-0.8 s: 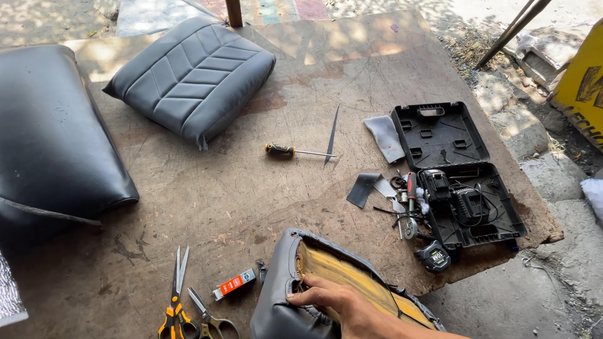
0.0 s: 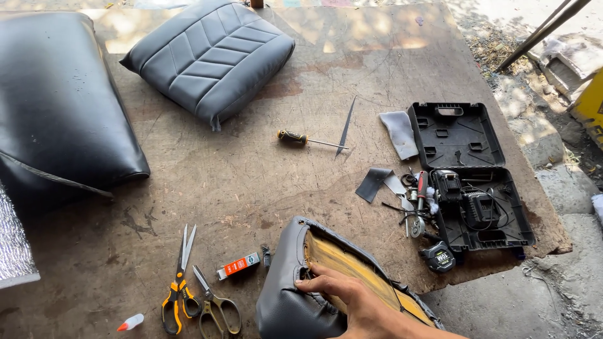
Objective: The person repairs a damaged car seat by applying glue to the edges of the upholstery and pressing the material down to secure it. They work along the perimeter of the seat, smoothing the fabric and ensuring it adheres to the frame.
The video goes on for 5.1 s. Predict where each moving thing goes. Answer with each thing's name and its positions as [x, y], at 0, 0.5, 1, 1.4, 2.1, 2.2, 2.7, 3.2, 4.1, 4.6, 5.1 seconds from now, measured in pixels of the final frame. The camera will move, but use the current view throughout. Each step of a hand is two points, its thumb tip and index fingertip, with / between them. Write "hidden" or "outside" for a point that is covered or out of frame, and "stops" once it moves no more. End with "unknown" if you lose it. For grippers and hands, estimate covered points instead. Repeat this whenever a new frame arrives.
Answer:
right hand: outside/[298, 287] outside/[298, 288] outside/[297, 285] outside/[296, 285] outside/[298, 284] outside/[299, 283] outside/[304, 264] outside/[294, 282] [315, 293]/[303, 273] [308, 278]/[300, 273] [310, 268]/[302, 266]

